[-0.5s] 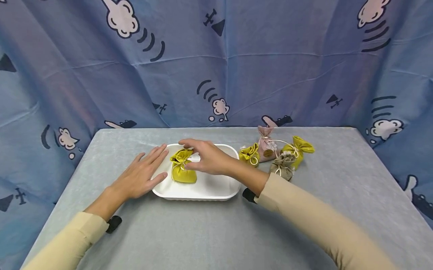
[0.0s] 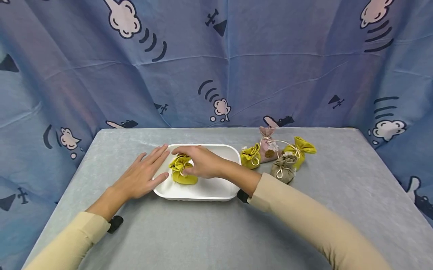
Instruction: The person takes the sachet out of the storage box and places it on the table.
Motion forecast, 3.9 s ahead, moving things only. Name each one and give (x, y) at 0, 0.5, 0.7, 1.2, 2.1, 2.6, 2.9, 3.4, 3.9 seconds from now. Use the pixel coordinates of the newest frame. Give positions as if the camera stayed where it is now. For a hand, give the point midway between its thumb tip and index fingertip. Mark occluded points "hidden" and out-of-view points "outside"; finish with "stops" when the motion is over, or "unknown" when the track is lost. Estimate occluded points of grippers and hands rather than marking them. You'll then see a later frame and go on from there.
yellow drawstring sachet: (183, 170) (182, 176) (181, 176) (186, 177) (225, 159) (249, 166) (258, 172) (261, 177) hidden
right hand: (185, 162) (186, 169) (186, 170) (189, 167) (229, 148) (255, 154) (264, 159) (267, 166) unknown

